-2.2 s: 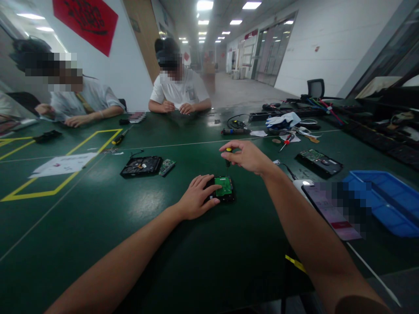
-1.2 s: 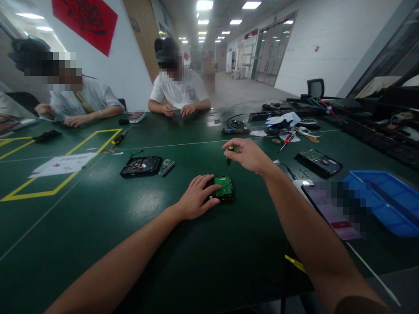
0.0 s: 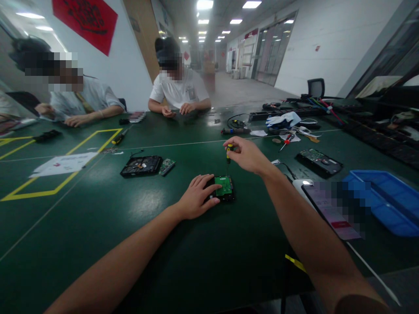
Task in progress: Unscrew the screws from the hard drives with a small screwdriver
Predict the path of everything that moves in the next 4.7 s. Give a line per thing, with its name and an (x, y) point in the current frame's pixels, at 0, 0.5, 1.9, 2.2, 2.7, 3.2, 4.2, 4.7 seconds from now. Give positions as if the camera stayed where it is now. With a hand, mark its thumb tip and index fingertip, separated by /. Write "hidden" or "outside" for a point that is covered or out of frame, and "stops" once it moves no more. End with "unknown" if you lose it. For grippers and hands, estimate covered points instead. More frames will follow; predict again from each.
small yellow and black screwdriver: (228, 160) (228, 160) (234, 151) (250, 134) (249, 149) (243, 171) stops
hard drive with green circuit board: (220, 189) (220, 189) (220, 189) (221, 190) (224, 166) (227, 158) hidden hidden
left hand: (218, 200)/(221, 186) (218, 200)/(222, 186) (219, 204)/(220, 179) (220, 202)/(221, 173) (225, 175)/(225, 152) (230, 168)/(227, 146) unknown
right hand: (228, 153)/(224, 147) (228, 156)/(223, 147) (234, 148)/(231, 139) (253, 130)/(254, 117) (257, 141)/(261, 137) (252, 164)/(255, 161) stops

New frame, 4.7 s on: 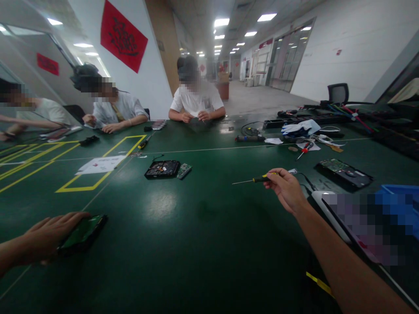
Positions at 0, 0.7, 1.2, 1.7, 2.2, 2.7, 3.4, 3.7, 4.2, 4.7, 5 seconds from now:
black hard drive without board: (162, 169) (162, 169) (162, 169) (175, 175) (180, 176) (171, 177) stops
small loose circuit board: (184, 171) (184, 171) (186, 169) (200, 177) (205, 178) (205, 181) (201, 178) (185, 176) (194, 179) (195, 172) (193, 177)
right hand: (267, 174)/(269, 172) (261, 180)/(265, 174) (258, 185)/(257, 177) (256, 188)/(253, 177) (255, 190)/(252, 181) (245, 190)/(247, 189) stops

